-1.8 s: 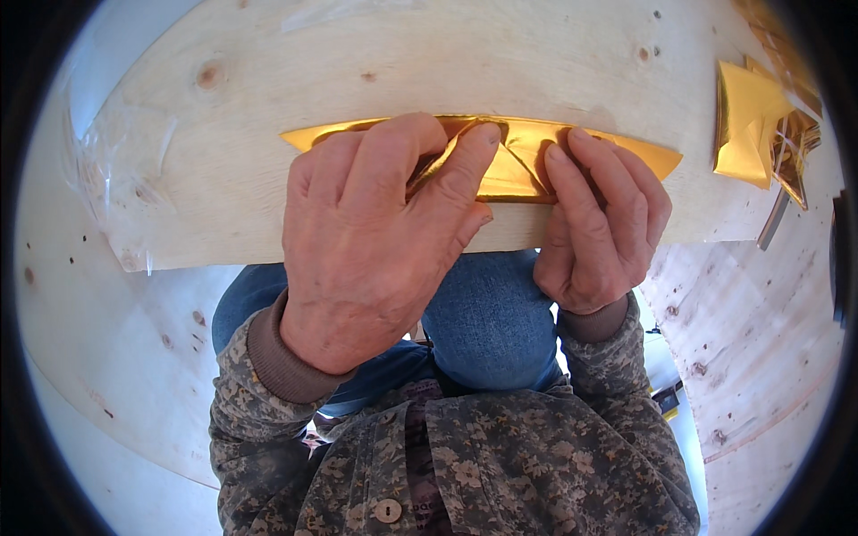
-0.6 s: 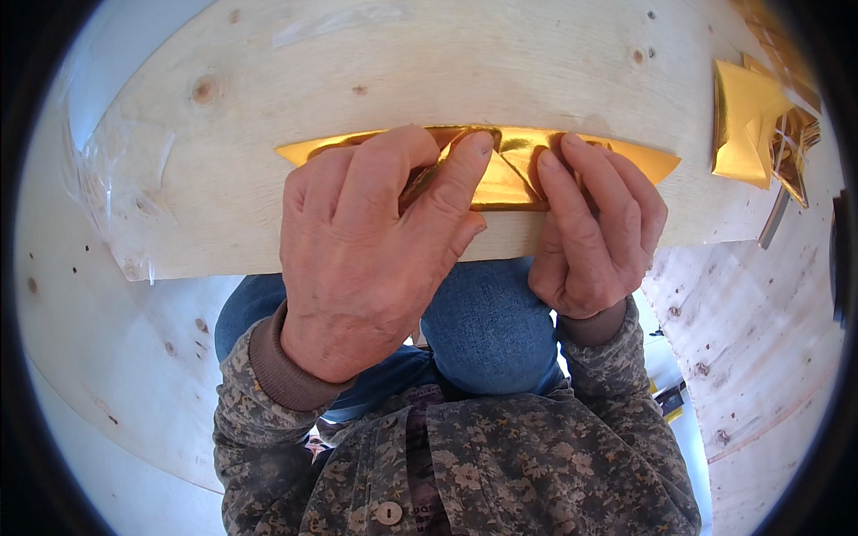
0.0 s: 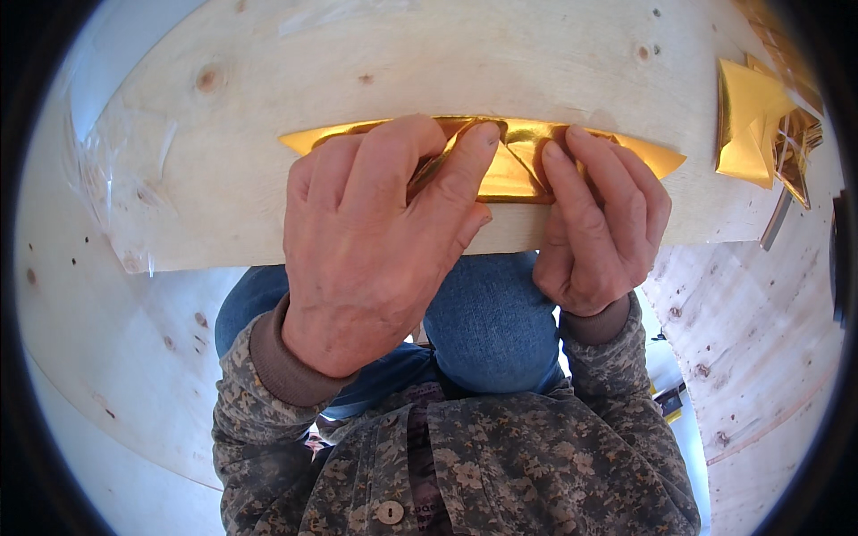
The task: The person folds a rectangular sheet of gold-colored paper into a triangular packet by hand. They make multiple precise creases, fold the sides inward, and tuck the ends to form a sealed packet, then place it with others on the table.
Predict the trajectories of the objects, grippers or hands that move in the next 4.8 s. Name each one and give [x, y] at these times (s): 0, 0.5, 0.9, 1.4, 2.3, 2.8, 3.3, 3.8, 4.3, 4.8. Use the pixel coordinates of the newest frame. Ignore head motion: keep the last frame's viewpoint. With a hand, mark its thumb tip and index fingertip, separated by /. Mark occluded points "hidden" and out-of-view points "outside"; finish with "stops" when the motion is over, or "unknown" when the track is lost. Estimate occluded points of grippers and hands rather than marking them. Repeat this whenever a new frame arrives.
folded gold foil paper: [496, 158] [497, 158] [495, 157] [500, 147] [495, 126] [488, 102] [494, 110] [489, 112] [514, 103] [511, 96]
left hand: [453, 208]/[481, 136] [454, 205]/[479, 136] [451, 204]/[480, 134] [461, 190]/[479, 125] [363, 111]/[384, 30] [412, 113]/[384, 104] [523, 214]/[518, 135] [502, 216]/[449, 121] [538, 200]/[522, 83] [492, 186]/[528, 100]
right hand: [562, 190]/[549, 148] [562, 190]/[549, 148] [564, 188]/[548, 146] [510, 241]/[536, 139] [500, 195]/[531, 107] [511, 180]/[532, 100] [515, 173]/[528, 98] [522, 167]/[531, 97] [522, 167]/[529, 97] [525, 172]/[539, 94]

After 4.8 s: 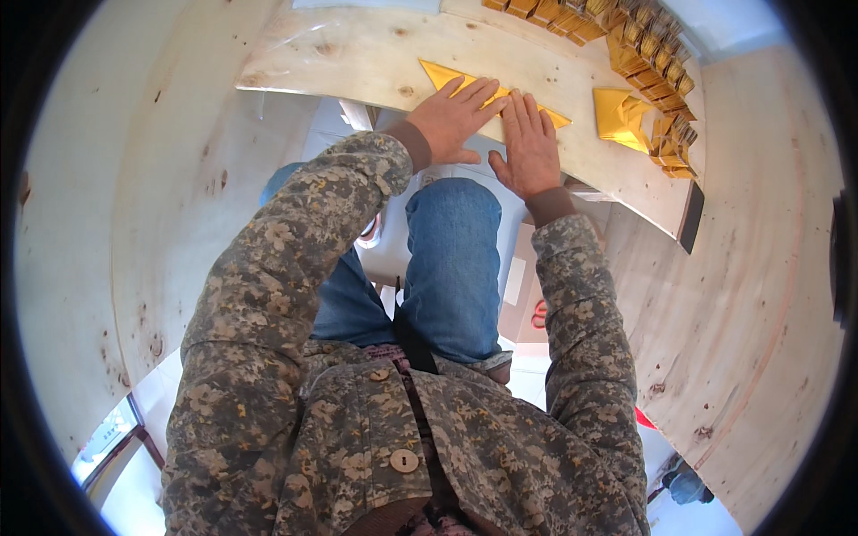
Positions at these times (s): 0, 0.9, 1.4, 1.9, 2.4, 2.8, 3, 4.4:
folded gold foil paper: [496, 99] [476, 93] [467, 91] [484, 90] stops
left hand: [477, 152]/[503, 98] [461, 138]/[459, 90] [451, 144]/[450, 97] [458, 140]/[464, 96] [474, 144]/[475, 90] [470, 142]/[475, 92] [467, 143]/[474, 92] [470, 152]/[475, 91]
right hand: [496, 152]/[507, 98] [487, 113]/[498, 82] [478, 100]/[484, 68] [482, 97]/[481, 68] [487, 99]/[490, 68] [486, 92]/[482, 65] [484, 93]/[477, 68] [477, 78]/[476, 57]

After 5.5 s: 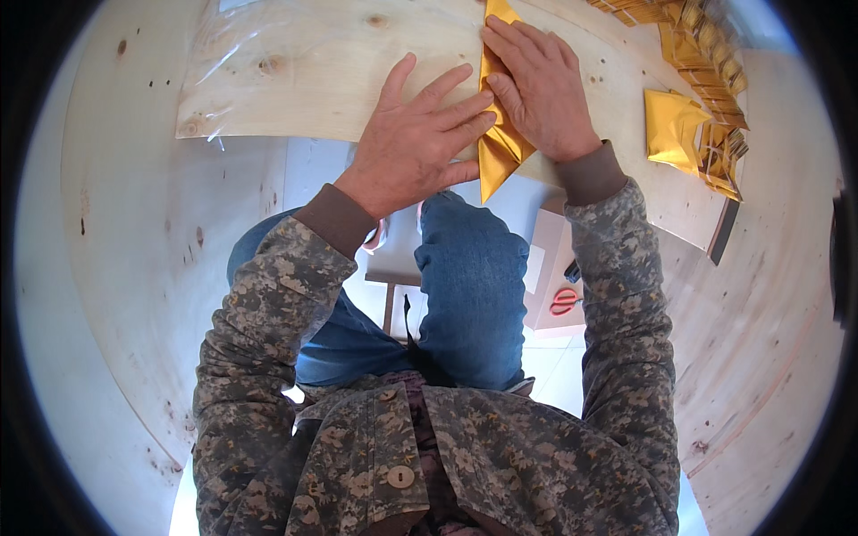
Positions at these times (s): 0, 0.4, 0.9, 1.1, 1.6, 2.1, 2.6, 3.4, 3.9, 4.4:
folded gold foil paper: [501, 105] [501, 101] [505, 94] [507, 92] [507, 87] [507, 85] [509, 73] stops
left hand: [475, 165]/[490, 120] [482, 158]/[487, 130] [479, 151]/[483, 131] [482, 148]/[483, 129] [479, 139]/[475, 129] [484, 129]/[478, 116] [485, 118]/[483, 98] [484, 125]/[491, 105] [485, 128]/[490, 107] [482, 131]/[494, 98]
right hand: [489, 75]/[486, 34] [488, 74]/[488, 33] [520, 168]/[530, 120] [505, 175]/[516, 128] [516, 166]/[520, 133] [525, 139]/[530, 122] [519, 120]/[526, 102] [521, 122]/[528, 107] [518, 120]/[514, 77] [516, 117]/[512, 82]

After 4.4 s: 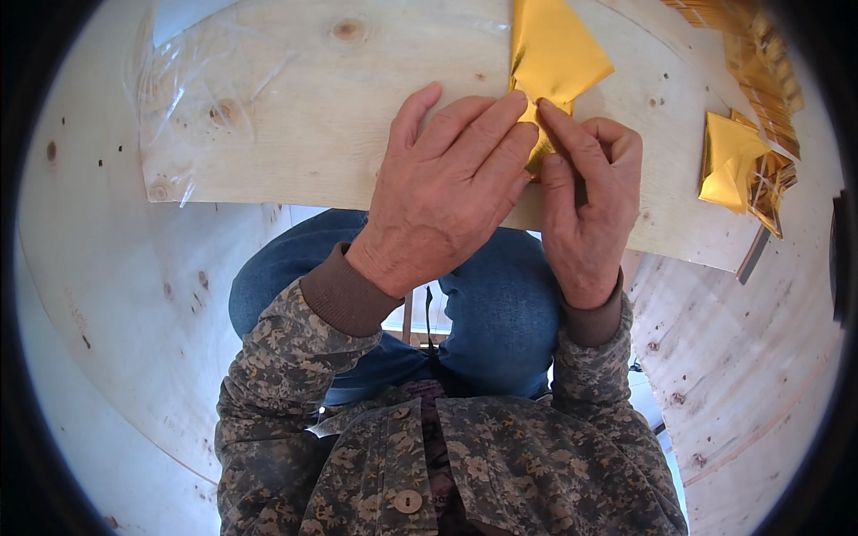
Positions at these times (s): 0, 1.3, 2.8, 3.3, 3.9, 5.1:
folded gold foil paper: [547, 91] [541, 107] [545, 99] [546, 100] [536, 103] [500, 101]
left hand: [508, 171]/[524, 129] [474, 138]/[511, 119] [488, 153]/[517, 125] [482, 148]/[518, 122] [467, 137]/[512, 114] [444, 147]/[481, 118]
right hand: [552, 154]/[549, 108] [487, 254]/[513, 180] [493, 233]/[514, 175] [483, 240]/[514, 171] [478, 243]/[503, 169] [494, 237]/[489, 190]

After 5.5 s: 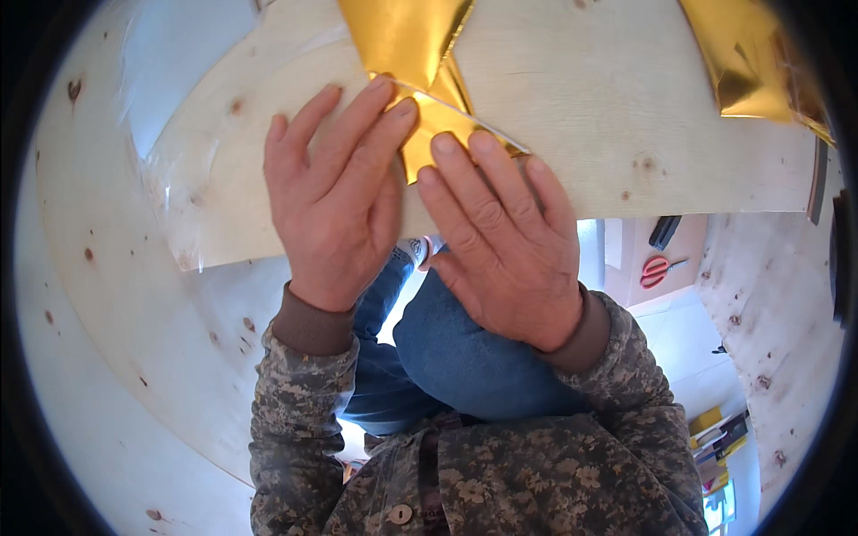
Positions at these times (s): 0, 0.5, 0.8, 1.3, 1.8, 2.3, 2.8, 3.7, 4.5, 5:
folded gold foil paper: [426, 83] [435, 61] [432, 57] [434, 59] [430, 59] [430, 64] [428, 63] [426, 65] [432, 61] [427, 57]
left hand: [381, 158]/[407, 110] [401, 154]/[422, 104] [407, 150]/[423, 105] [409, 145]/[422, 101] [402, 141]/[423, 97] [392, 145]/[422, 96] [383, 145]/[417, 92] [390, 145]/[421, 94] [405, 143]/[422, 89] [391, 142]/[416, 89]
right hand: [439, 252]/[425, 173] [449, 242]/[442, 158] [450, 238]/[447, 151] [453, 233]/[443, 149] [451, 234]/[444, 152] [444, 240]/[443, 149] [450, 235]/[463, 145] [457, 228]/[441, 149] [460, 207]/[420, 143] [466, 209]/[463, 123]

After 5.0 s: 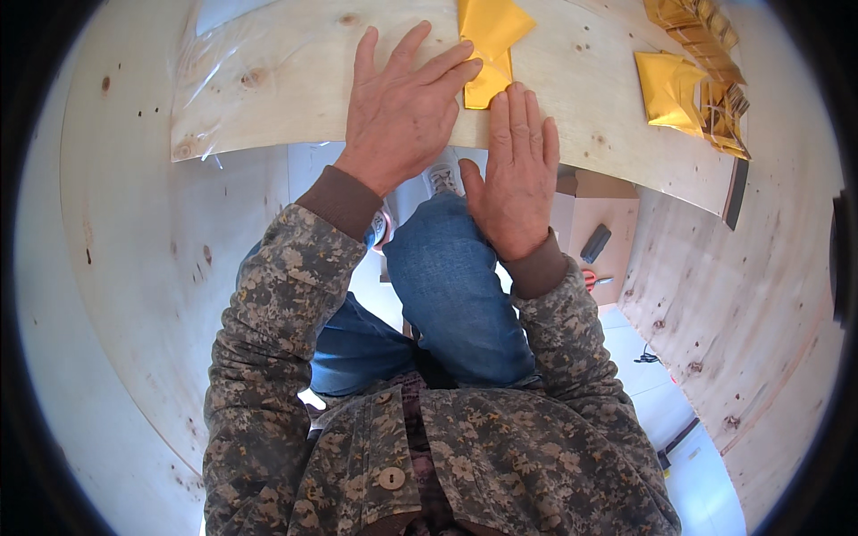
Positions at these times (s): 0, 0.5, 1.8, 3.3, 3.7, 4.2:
folded gold foil paper: [488, 48] [486, 68] [547, 519] outside outside outside
left hand: [445, 89]/[473, 64] [454, 136]/[470, 86] outside/[449, 506] outside/[479, 535] outside/[484, 521] outside
right hand: [468, 161]/[497, 92] [516, 173]/[562, 118] [545, 508]/[529, 486] [455, 531]/[462, 524] [462, 527]/[477, 521] [467, 532]/outside

